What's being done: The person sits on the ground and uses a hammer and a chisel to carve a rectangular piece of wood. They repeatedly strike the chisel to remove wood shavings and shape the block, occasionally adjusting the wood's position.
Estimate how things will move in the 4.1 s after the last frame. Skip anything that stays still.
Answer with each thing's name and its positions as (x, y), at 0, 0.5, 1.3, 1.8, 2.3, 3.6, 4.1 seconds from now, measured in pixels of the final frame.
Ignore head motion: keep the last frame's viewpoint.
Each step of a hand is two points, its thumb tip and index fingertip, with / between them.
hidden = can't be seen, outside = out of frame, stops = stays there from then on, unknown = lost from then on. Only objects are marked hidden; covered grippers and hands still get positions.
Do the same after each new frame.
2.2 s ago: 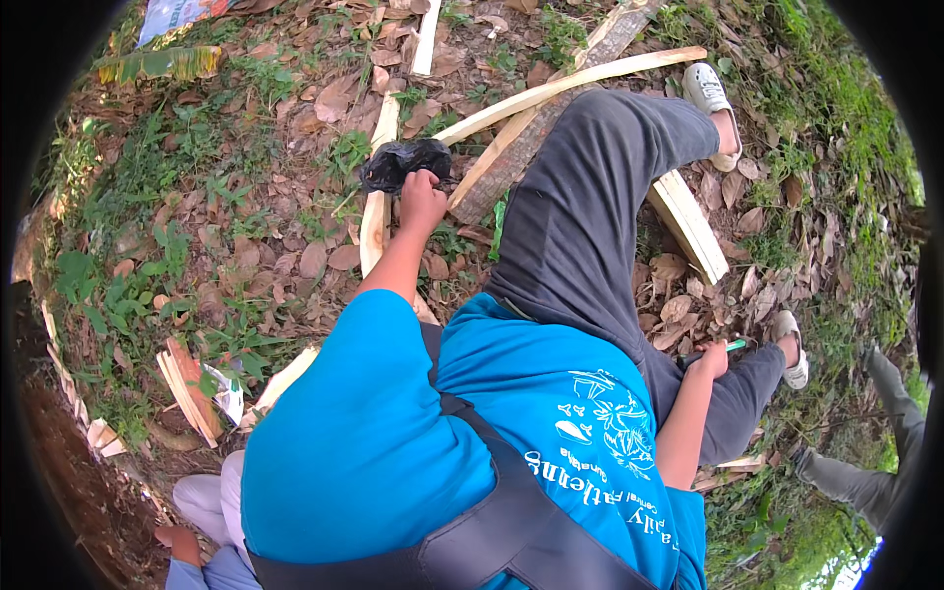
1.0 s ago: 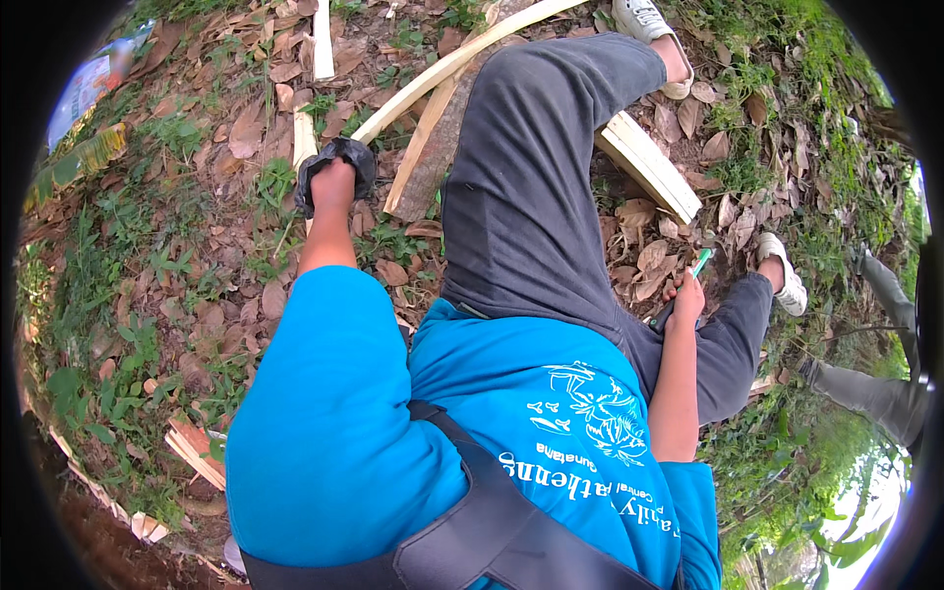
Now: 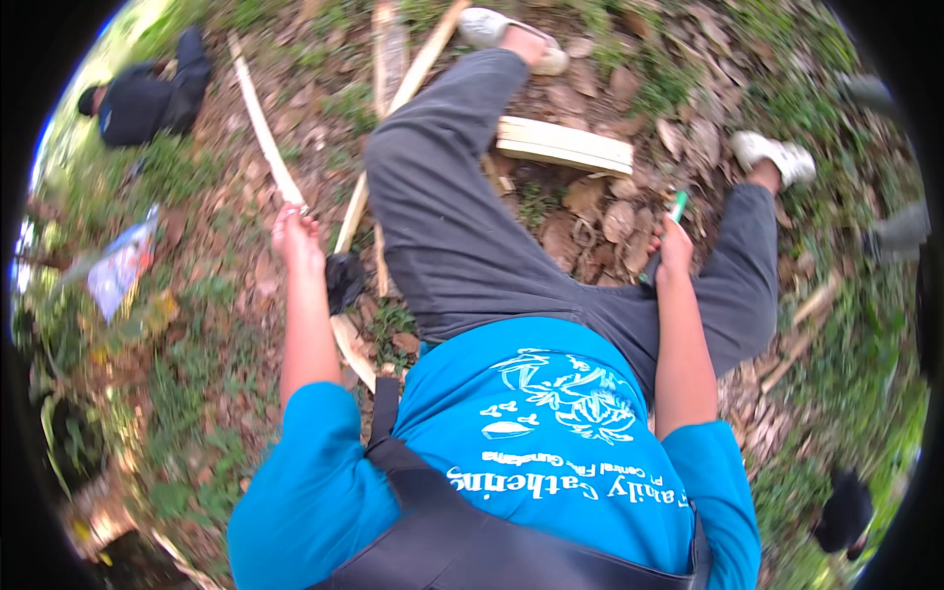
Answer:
claw hammer with green and black handle: (673, 220) (656, 190) (652, 182) (654, 183) (648, 182) (644, 189) (652, 184)
small metal nail: (442, 200) (606, 126) (611, 131) (613, 133) (612, 134) (625, 145) (626, 142)
left hand: (292, 207)/(290, 200) (611, 128)/(608, 125) (609, 132)/(608, 131) (612, 135)/(611, 134) (612, 137)/(608, 135) (622, 148)/(620, 146) (625, 148)/(622, 147)
right hand: (666, 213)/(662, 220) (650, 183)/(640, 188) (650, 175)/(637, 176) (651, 176)/(639, 181) (646, 174)/(635, 174) (644, 190)/(632, 207) (646, 189)/(632, 200)

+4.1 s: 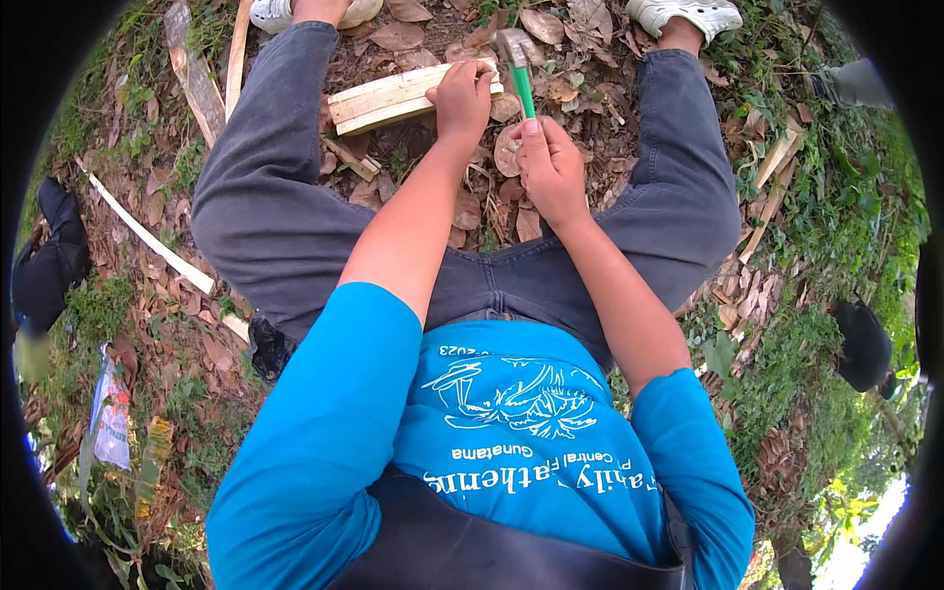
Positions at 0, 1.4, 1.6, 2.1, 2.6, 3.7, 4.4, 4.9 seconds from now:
claw hammer with green and black handle: (529, 117) (522, 113) (560, 92) (571, 95) (595, 88) (530, 125) (563, 116) (587, 117)
rectangular wooden block: (409, 94) (424, 83) (422, 87) (427, 88) (429, 86) (433, 83) stops
left hand: (490, 75)/(486, 75) (387, 117)/(377, 67) (384, 116)/(377, 68) (380, 114)/(379, 70) (382, 115)/(383, 68) (384, 102)/(391, 57) (382, 109)/(390, 59) (386, 109)/(392, 59)
right hand: (523, 127)/(512, 144) (523, 120)/(515, 131) (549, 105)/(525, 111) (559, 108)/(535, 109) (565, 98)/(541, 99) (525, 124)/(527, 122) (533, 118)/(527, 116) (524, 114)/(516, 121)

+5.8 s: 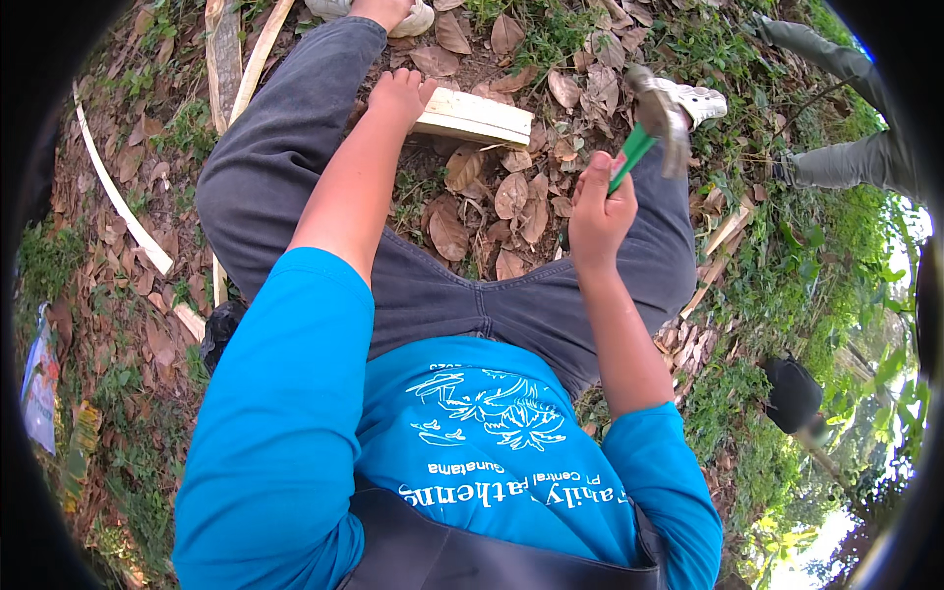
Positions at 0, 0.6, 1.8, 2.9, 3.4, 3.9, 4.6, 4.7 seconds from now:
claw hammer with green and black handle: (621, 167) (613, 198) (570, 184) (542, 191) (558, 174) (552, 160) (581, 170) (583, 191)
rectangular wooden block: (462, 117) (466, 117) (486, 116) (467, 121) (464, 143) (464, 143) (460, 119) (455, 112)
right hand: (599, 158)/(583, 175) (578, 171)/(569, 193) (562, 175)/(568, 195) (526, 192)/(531, 205) (541, 171)/(543, 190) (537, 159)/(537, 175) (568, 156)/(559, 162) (574, 177)/(564, 183)

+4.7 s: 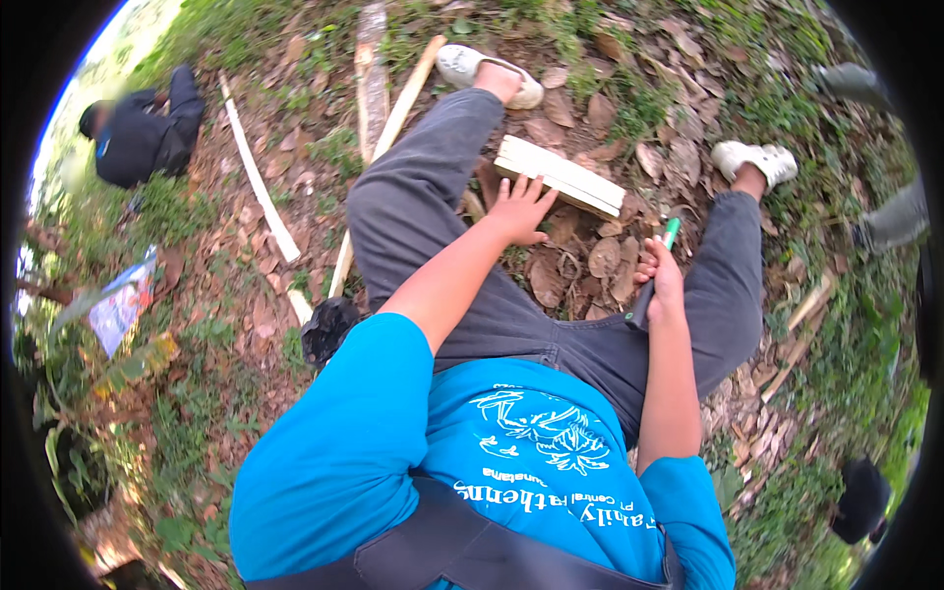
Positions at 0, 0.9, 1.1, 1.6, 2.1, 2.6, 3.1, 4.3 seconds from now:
claw hammer with green and black handle: (664, 249) (633, 232) (656, 200) (641, 211) (762, 159) (692, 184) (640, 221) (665, 229)
rectangular wooden block: (559, 177) (580, 165) (576, 171) (574, 175) (563, 175) (577, 174) stops
left hand: (542, 238)/(554, 186) (527, 178)/(570, 142) (526, 194)/(556, 142) (519, 189)/(542, 145) (508, 188)/(535, 146) (520, 184)/(550, 143) (519, 182)/(550, 143) (589, 203)/(601, 185)
right hand: (656, 235)/(648, 242) (630, 235)/(629, 224) (654, 207)/(654, 191) (639, 218)/(630, 215) (757, 164)/(735, 148) (687, 200)/(672, 204) (627, 211)/(629, 220) (649, 225)/(646, 238)

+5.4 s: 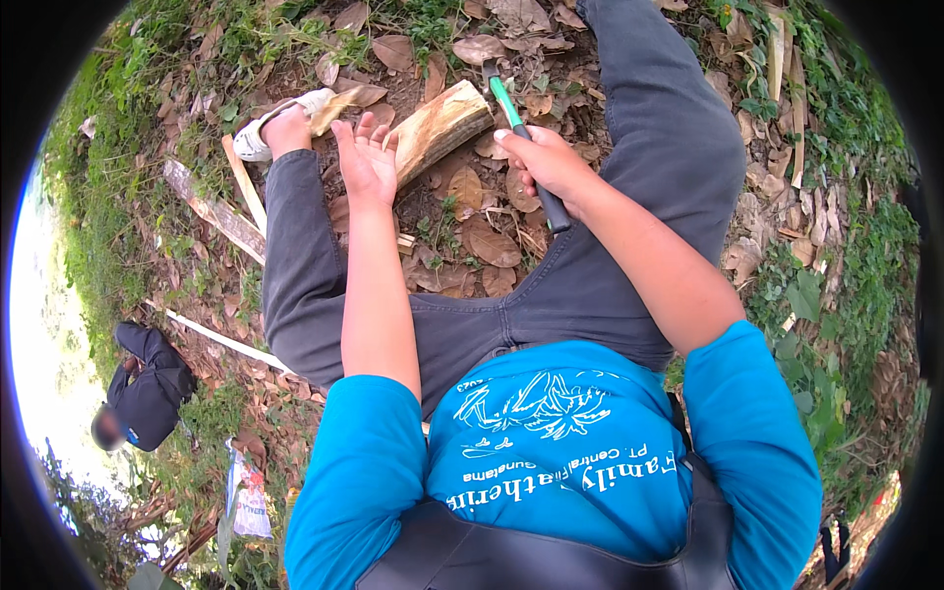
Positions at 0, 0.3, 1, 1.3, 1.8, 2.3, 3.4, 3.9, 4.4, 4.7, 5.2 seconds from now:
claw hammer with green and black handle: (518, 127) (516, 129) (529, 127) (531, 124) (556, 102) (479, 162) (500, 153) (498, 151) (516, 146) (503, 162) (496, 173)
rectangular wooden block: (428, 134) (414, 146) (424, 142) (423, 142) (449, 135) (417, 274) (402, 323) (444, 374) (405, 297) (388, 288) (354, 296)
small wood chip: (333, 109) (346, 138) (346, 138) (346, 138) hidden hidden hidden hidden hidden hidden hidden
left hand: (343, 119)/(363, 111) (478, 157)/(449, 120) (479, 132)/(475, 112) (476, 128)/(475, 103) (442, 168)/(404, 103) (452, 249)/(382, 201) (414, 305)/(362, 263) (426, 393)/(437, 382) (349, 308)/(307, 280) (408, 363)/(269, 295) (345, 273)/(365, 229)
right hand: (497, 134)/(509, 153) (494, 134)/(510, 149) (505, 129)/(515, 152) (505, 126)/(518, 147) (534, 92)/(535, 120) (441, 223)/(471, 171) (464, 159)/(478, 161) (474, 154)/(478, 172) (490, 140)/(485, 160) (494, 147)/(473, 173) (457, 186)/(473, 183)

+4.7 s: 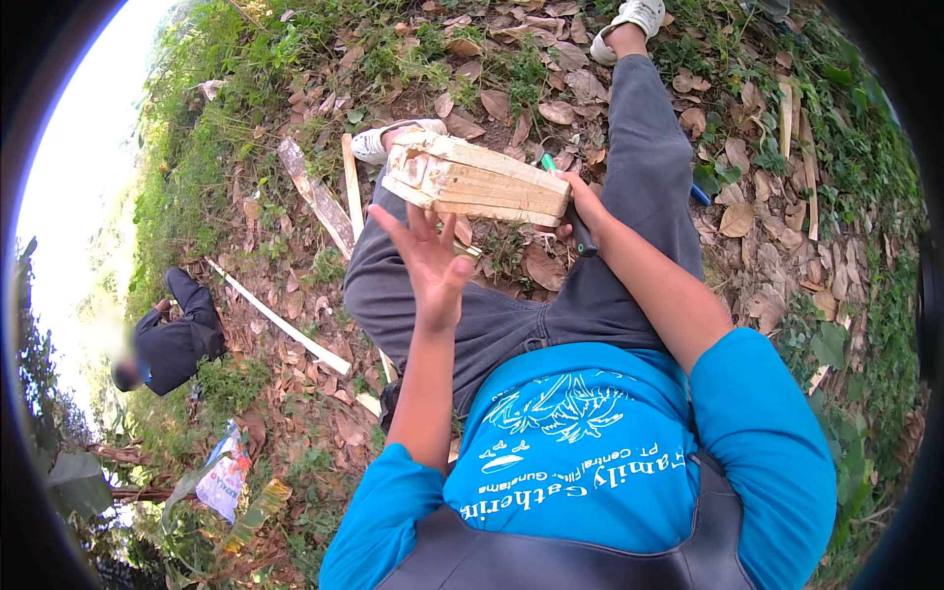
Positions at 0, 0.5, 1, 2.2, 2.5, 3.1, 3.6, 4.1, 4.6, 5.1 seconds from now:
claw hammer with green and black handle: (561, 186) (555, 199) (556, 200) (701, 198) (536, 225) (650, 187) (527, 226) (560, 237) (570, 230) (563, 224)
rectangular wooden block: (476, 180) (436, 227) (449, 231) (382, 197) (415, 184) (417, 195) (434, 184) (477, 224) (531, 245) (515, 230)
left hand: (469, 256)/(373, 202) (428, 226)/(449, 209) (430, 231)/(477, 205) (344, 221)/(389, 170) (371, 204)/(413, 168) (380, 208)/(421, 174) (388, 204)/(428, 172) (445, 216)/(477, 200) (495, 218)/(537, 227) (476, 209)/(515, 203)
right hand: (556, 171)/(537, 194) (524, 199)/(536, 210) (528, 200)/(541, 212) (601, 231)/(581, 204) (544, 242)/(534, 235) (575, 218)/(561, 217) (531, 252)/(534, 246) (538, 250)/(552, 258) (537, 232)/(545, 245) (537, 233)/(545, 242)

